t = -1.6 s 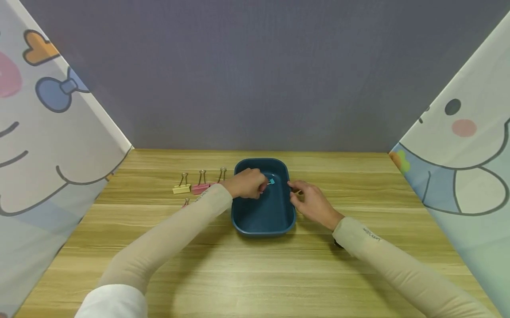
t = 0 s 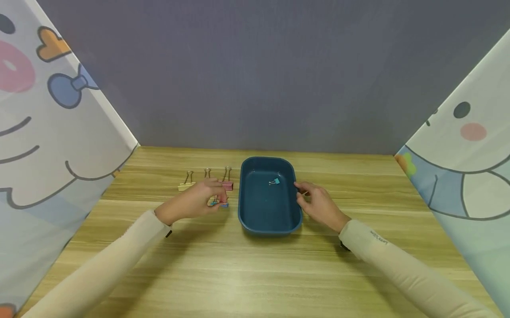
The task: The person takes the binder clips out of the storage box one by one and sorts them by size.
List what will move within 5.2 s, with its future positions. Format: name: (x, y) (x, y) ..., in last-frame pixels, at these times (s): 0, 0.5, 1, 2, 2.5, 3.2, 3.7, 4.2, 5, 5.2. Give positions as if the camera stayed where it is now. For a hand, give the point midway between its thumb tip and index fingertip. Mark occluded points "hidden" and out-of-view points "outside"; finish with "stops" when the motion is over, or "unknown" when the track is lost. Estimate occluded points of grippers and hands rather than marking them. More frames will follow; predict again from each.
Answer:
small pink binder clip: (221, 200) (219, 217) stops
left hand: (219, 207) (217, 224) (216, 225) (239, 193) (258, 180) (279, 171) (283, 176) (279, 182) (270, 190) (268, 190)

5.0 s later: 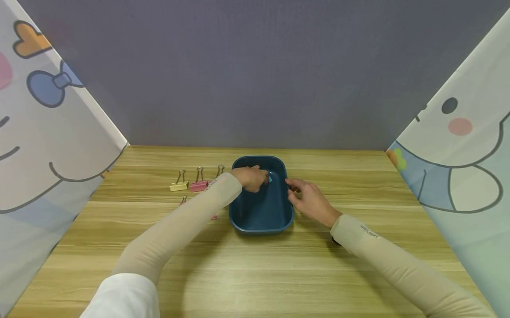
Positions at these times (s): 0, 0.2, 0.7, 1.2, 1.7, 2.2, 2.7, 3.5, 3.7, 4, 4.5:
small light blue binder clip: (269, 178) (268, 181) (263, 185) (260, 190) (260, 191) (261, 191) (261, 192) (250, 179) (242, 177) (226, 182) hidden
left hand: (263, 188) (261, 188) (259, 186) (259, 193) (259, 196) (257, 198) (259, 196) (248, 182) (239, 182) (223, 186) unknown

